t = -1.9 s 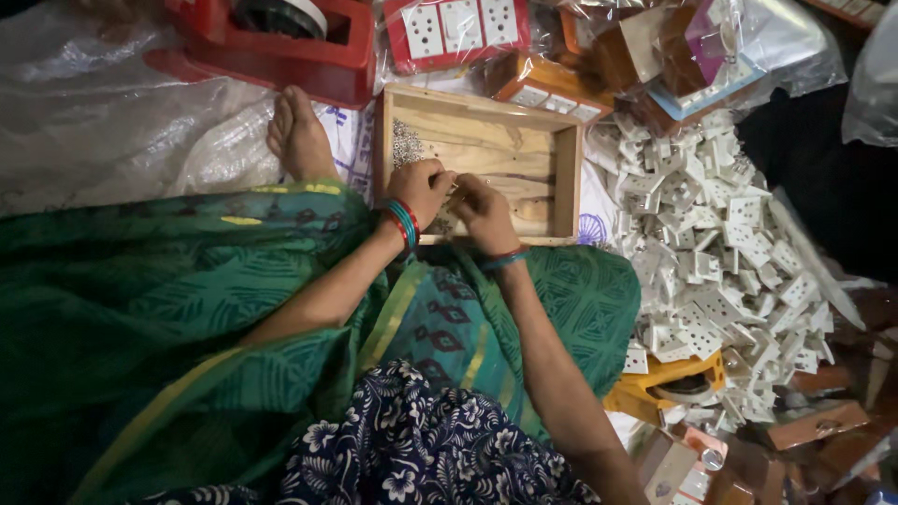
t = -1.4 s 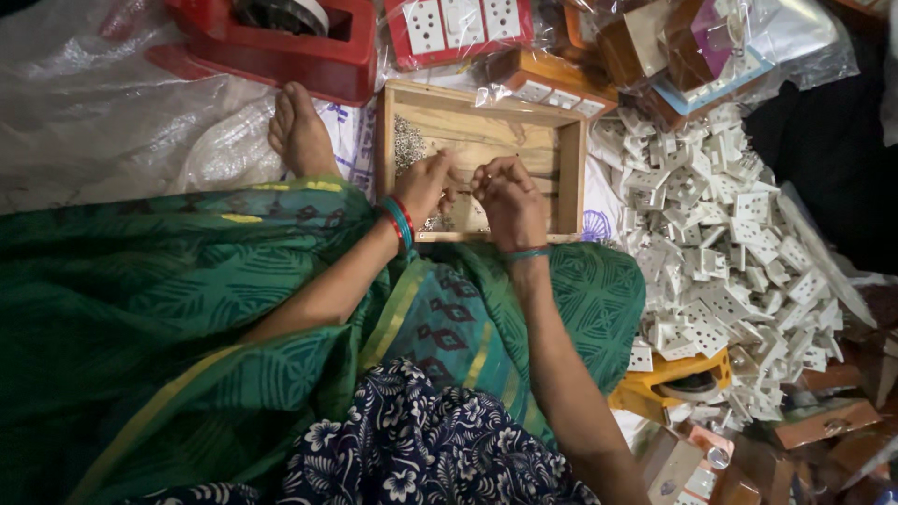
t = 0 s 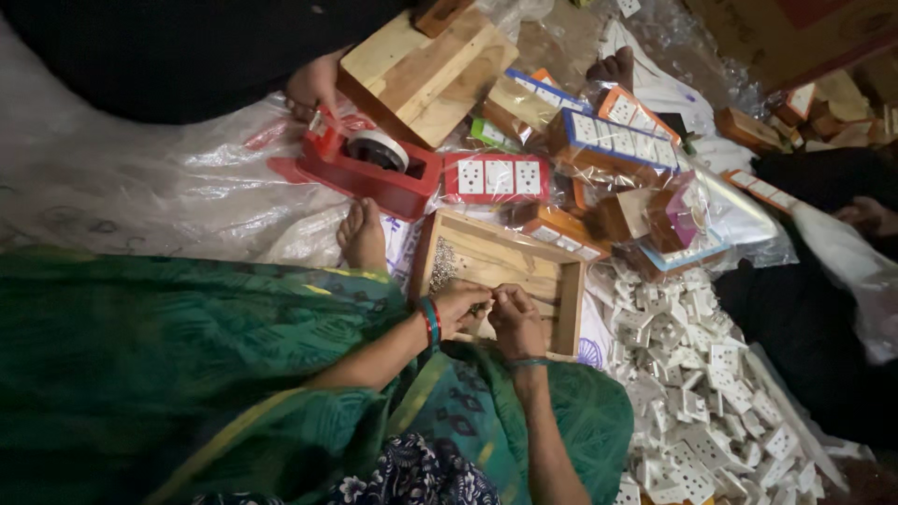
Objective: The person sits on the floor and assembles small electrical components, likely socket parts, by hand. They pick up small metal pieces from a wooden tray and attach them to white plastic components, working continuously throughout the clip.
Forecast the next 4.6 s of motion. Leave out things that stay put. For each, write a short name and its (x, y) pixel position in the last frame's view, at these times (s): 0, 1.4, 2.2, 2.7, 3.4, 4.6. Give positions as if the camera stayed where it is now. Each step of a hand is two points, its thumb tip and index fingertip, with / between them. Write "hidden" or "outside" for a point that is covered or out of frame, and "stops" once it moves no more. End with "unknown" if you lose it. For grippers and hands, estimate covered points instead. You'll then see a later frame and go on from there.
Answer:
small brass socket terminal: (492, 297) (512, 295) (509, 300) (499, 300) (487, 301) hidden
left hand: (487, 295)/(490, 299) (484, 291)/(474, 292) (482, 278)/(481, 294) (485, 284)/(485, 303) (480, 300)/(473, 304) (459, 295)/(449, 301)
right hand: (499, 295)/(495, 295) (499, 303)/(500, 295) (513, 300)/(513, 295) (472, 312)/(471, 301) (484, 315)/(486, 304) (482, 307)/(482, 302)

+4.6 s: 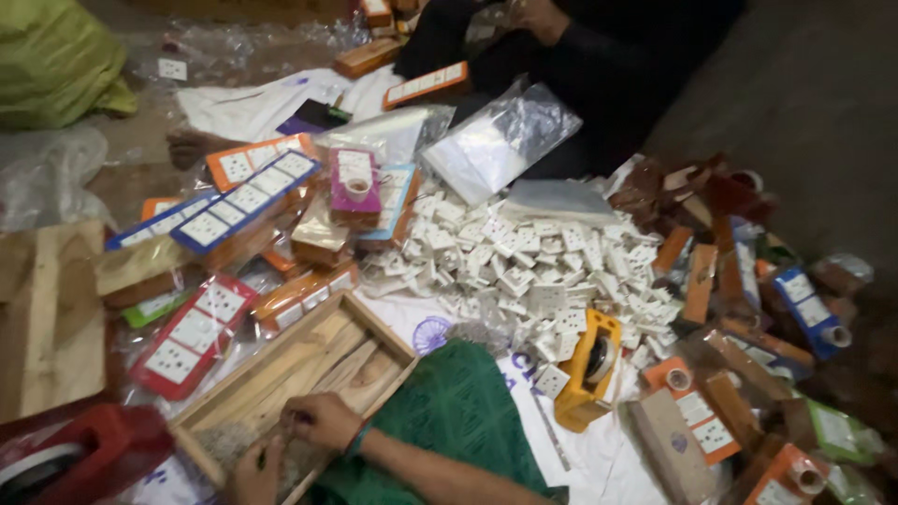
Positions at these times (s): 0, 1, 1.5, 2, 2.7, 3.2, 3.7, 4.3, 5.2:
left hand: (281, 433)/(284, 442) (257, 438)/(283, 435) (307, 440)/(296, 430) (284, 440)/(284, 437) (270, 447)/(275, 448) (283, 436)/(286, 437) (281, 443)/(289, 434) (268, 452)/(279, 463) (292, 427)/(311, 432)
right hand: (289, 433)/(288, 427) (276, 450)/(275, 442) (291, 433)/(292, 432) (294, 443)/(287, 428) (295, 434)/(291, 420) (291, 438)/(292, 437) (284, 452)/(285, 444) (281, 451)/(281, 436) (308, 468)/(303, 466)

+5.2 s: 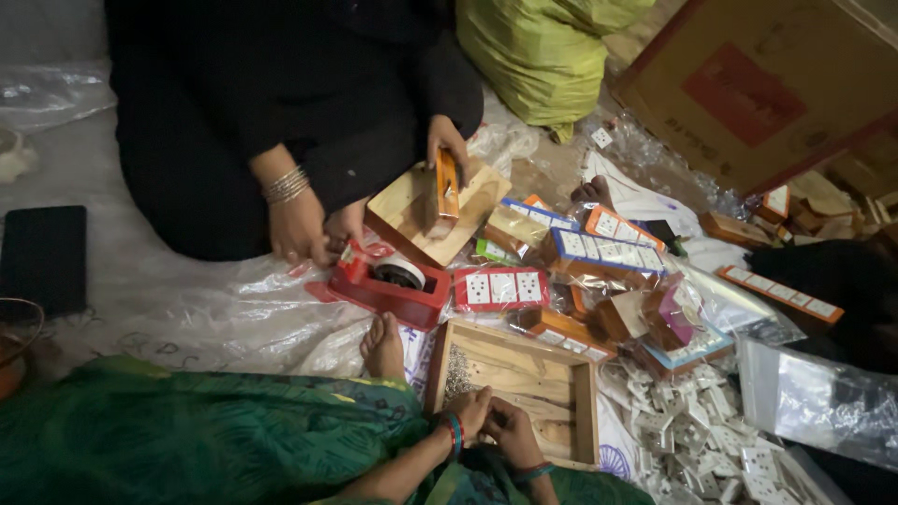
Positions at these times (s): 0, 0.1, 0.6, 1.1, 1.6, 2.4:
left hand: (489, 385)/(487, 402) (491, 386)/(489, 402) (484, 400)/(477, 409) (461, 386)/(458, 391) (460, 384)/(456, 385) (458, 370)/(463, 383)
right hand: (483, 419)/(481, 414) (490, 411)/(490, 412) (498, 415)/(503, 410) (480, 406)/(484, 393) (483, 401)/(484, 392) (496, 394)/(497, 387)

